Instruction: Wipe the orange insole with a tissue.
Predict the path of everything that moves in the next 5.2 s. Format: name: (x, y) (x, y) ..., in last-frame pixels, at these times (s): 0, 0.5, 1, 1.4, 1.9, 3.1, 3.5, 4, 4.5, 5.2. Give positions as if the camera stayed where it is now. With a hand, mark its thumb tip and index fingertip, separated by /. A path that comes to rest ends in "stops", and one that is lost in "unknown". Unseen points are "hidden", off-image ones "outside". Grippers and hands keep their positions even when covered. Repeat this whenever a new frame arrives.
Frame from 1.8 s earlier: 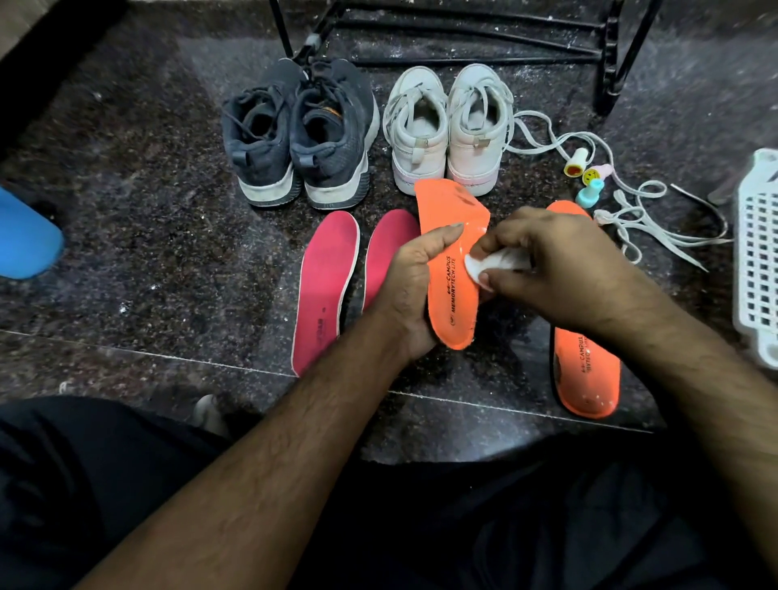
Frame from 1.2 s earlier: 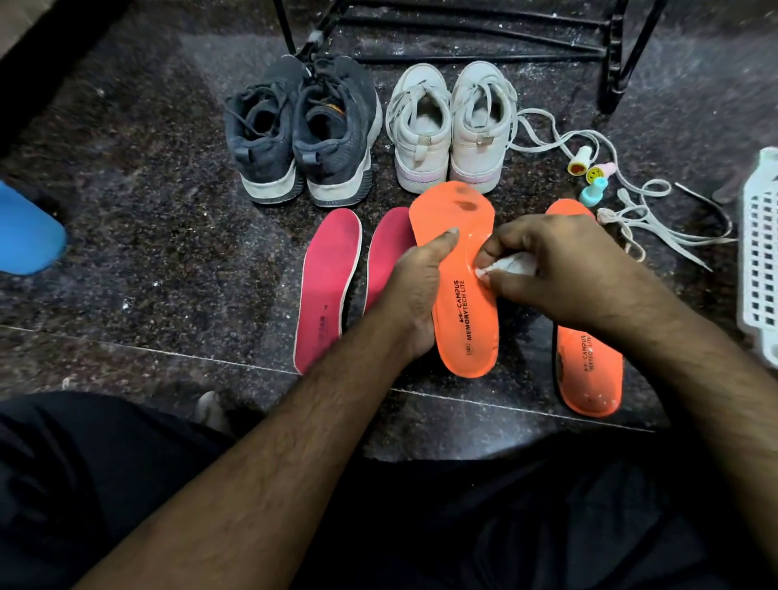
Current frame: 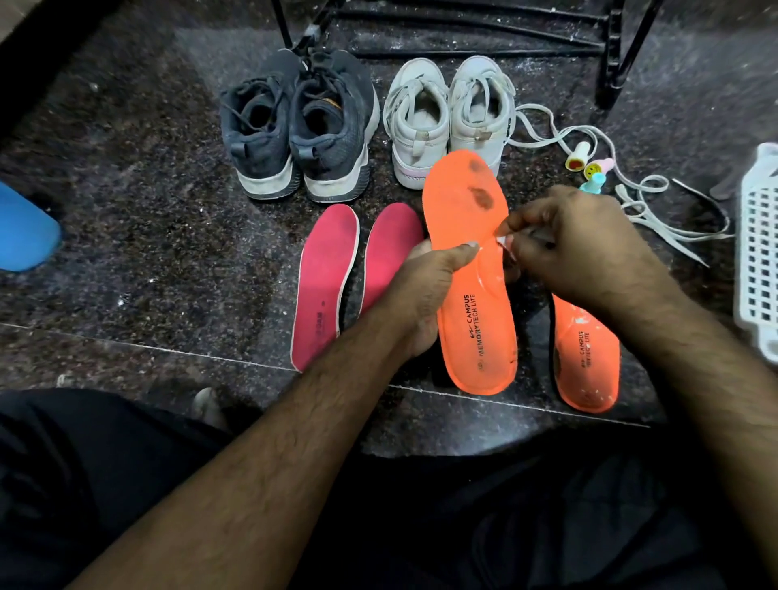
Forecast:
orange insole with dark toe stains: (472, 274) (467, 267) (466, 272) (471, 276) (470, 280) (465, 290) (463, 294) (467, 293) (458, 288) (461, 288)
crumpled white tissue: (504, 241) (519, 248) (516, 260) (520, 252) (511, 253) (493, 250) (492, 268) (496, 254) (490, 273) (493, 258)
left hand: (476, 252)/(481, 248) (471, 254)/(482, 248) (468, 251)/(480, 245) (471, 256)/(481, 253) (477, 251)/(487, 248) (467, 249)/(475, 255) (466, 251)/(481, 255) (472, 249)/(488, 255) (460, 243)/(474, 245) (462, 244)/(475, 248)
right hand: (512, 241)/(497, 233) (499, 257)/(491, 255) (498, 271)/(491, 270) (503, 263)/(496, 261) (497, 270)/(492, 240) (483, 259)/(488, 219) (479, 284)/(485, 241) (485, 268)/(488, 238) (476, 294)/(482, 257) (478, 276)/(481, 253)

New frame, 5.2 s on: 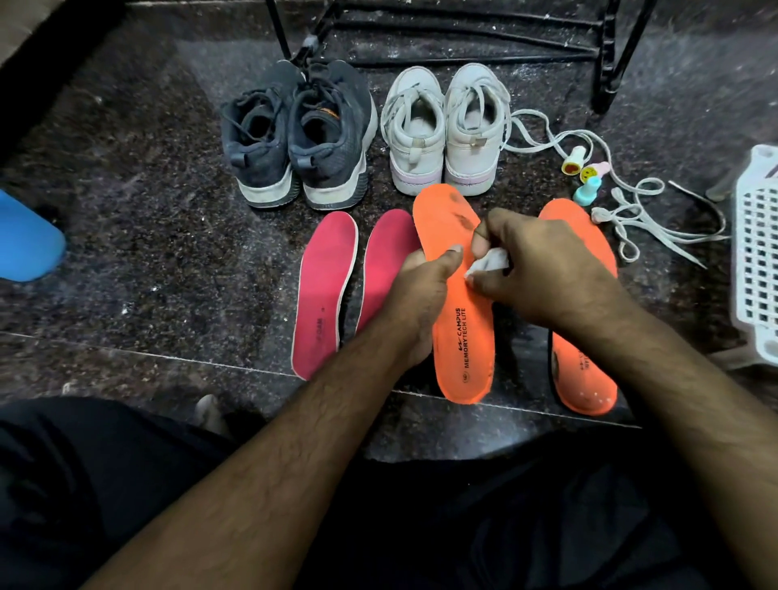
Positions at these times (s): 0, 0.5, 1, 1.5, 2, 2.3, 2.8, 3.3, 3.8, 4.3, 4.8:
orange insole with dark toe stains: (458, 293) (462, 292) (457, 295) (456, 283) (451, 282) (453, 282) (462, 289) (478, 285) (466, 284) (452, 278) (470, 271)
crumpled white tissue: (489, 263) (489, 247) (481, 277) (480, 252) (484, 265) (483, 256) (482, 242) (491, 239) (487, 255) (481, 271) (499, 232)
left hand: (458, 249)/(472, 253) (459, 249)/(465, 253) (455, 250)/(462, 251) (451, 247)/(461, 245) (443, 245)/(454, 241) (445, 245)/(457, 241) (447, 245)/(453, 247) (461, 250)/(477, 248) (452, 247)/(466, 247) (439, 240)/(457, 239) (455, 245)/(469, 237)
right hand: (474, 281)/(477, 258) (476, 263)/(475, 248) (470, 292)/(472, 279) (470, 261)/(463, 241) (473, 277)/(473, 244) (469, 271)/(475, 237) (464, 251)/(481, 224) (480, 246)/(493, 217) (476, 259)/(481, 233) (469, 276)/(472, 251) (482, 240)/(489, 216)

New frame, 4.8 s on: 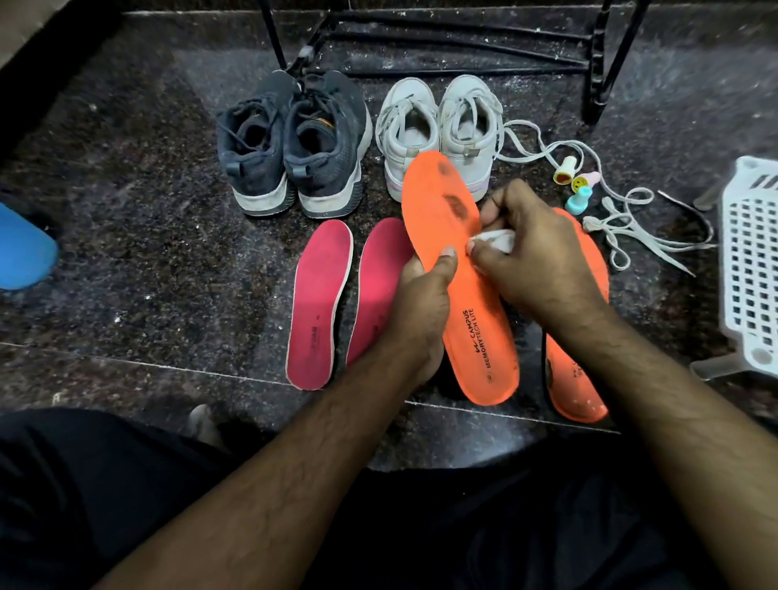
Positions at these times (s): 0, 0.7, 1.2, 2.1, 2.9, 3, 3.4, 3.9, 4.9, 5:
orange insole with dark toe stains: (464, 280) (472, 295) (474, 321) (505, 339) (474, 321) (471, 321) (462, 317) (465, 316) (472, 310) (472, 309)
crumpled white tissue: (492, 241) (492, 247) (478, 262) (519, 218) (475, 251) (470, 264) (472, 285) (487, 273) (492, 297) (483, 304)
left hand: (449, 253)/(463, 246) (458, 251)/(472, 257) (448, 252)/(465, 252) (475, 278)/(488, 248) (442, 264)/(452, 237) (438, 266)/(447, 239) (426, 256)/(435, 243) (440, 273)/(449, 256) (450, 321)/(451, 274) (460, 340)/(453, 280)
right hand: (476, 249)/(482, 226) (470, 260)/(476, 239) (469, 281)/(456, 260) (533, 222)/(516, 206) (476, 263)/(459, 250) (464, 277)/(446, 267) (465, 299)/(449, 295) (480, 278)/(471, 278) (489, 297)/(487, 298) (481, 313)/(477, 311)

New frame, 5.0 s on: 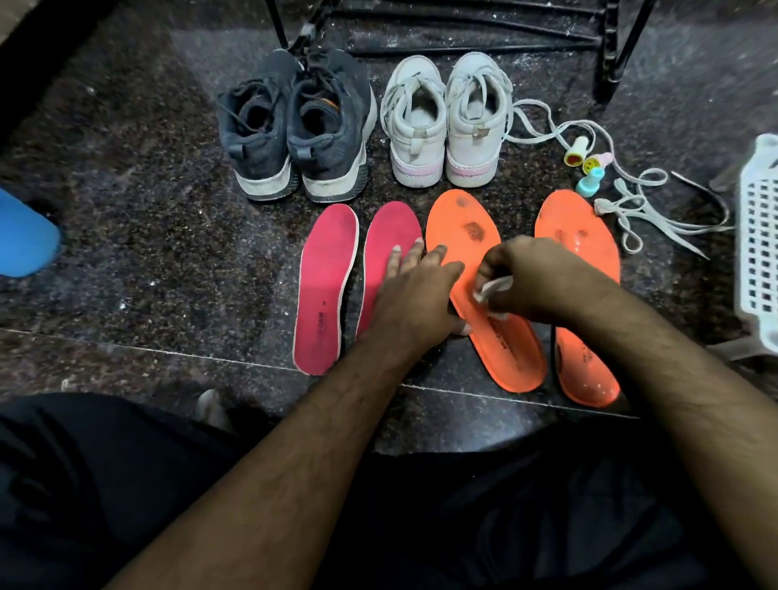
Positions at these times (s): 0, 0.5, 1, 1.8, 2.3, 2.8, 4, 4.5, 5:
crumpled white tissue: (492, 288) (484, 294) (493, 299) (507, 297) (486, 303) (471, 274) (449, 335) (475, 314) (519, 327)
left hand: (468, 325)/(461, 265) (493, 360)/(469, 259) (482, 370)/(469, 258) (482, 368)/(469, 258) (475, 370)/(469, 258) (422, 280)/(401, 219) (397, 325)/(391, 258) (420, 332)/(418, 295) (505, 367)/(499, 306)
right hand: (490, 297)/(486, 296) (481, 301)/(478, 296) (488, 309)/(494, 300) (494, 306)/(505, 299) (478, 310)/(477, 301) (460, 287)/(462, 266) (468, 329)/(445, 344) (497, 311)/(472, 308) (531, 323)/(520, 301)

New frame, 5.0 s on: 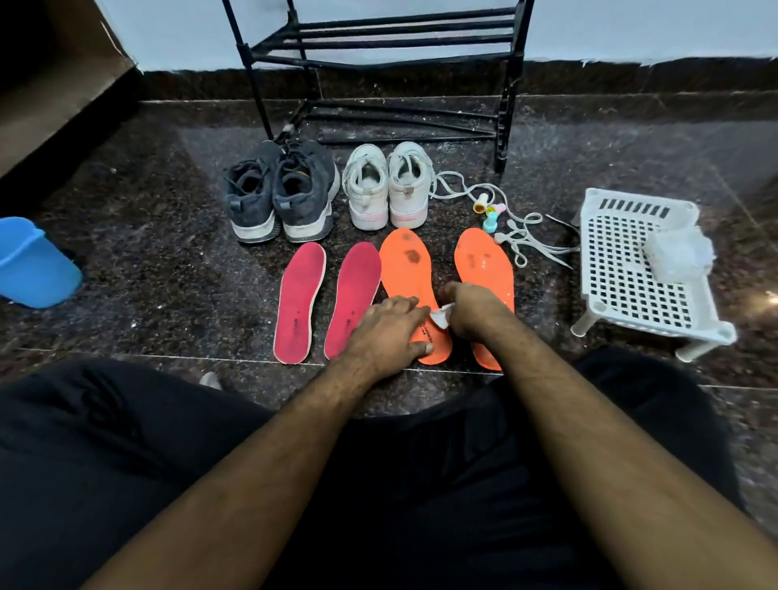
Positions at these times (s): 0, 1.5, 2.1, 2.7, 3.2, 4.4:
orange insole with dark toe stains: (413, 296) (391, 272) stops
orange insole with white specks: (487, 297) (464, 303) (449, 321) (435, 329) stops
crumpled white tissue: (441, 316) (470, 282) (463, 287) (459, 274) (441, 274) (440, 251)
left hand: (432, 344)/(427, 303) (437, 268)/(437, 283) (431, 296)/(432, 290) (430, 272)/(448, 281) (416, 259)/(442, 278) (416, 259)/(426, 273)
right hand: (447, 311)/(441, 299) (463, 278)/(473, 276) (463, 282)/(456, 277) (460, 268)/(452, 264) (433, 289)/(427, 276) (427, 260)/(423, 256)

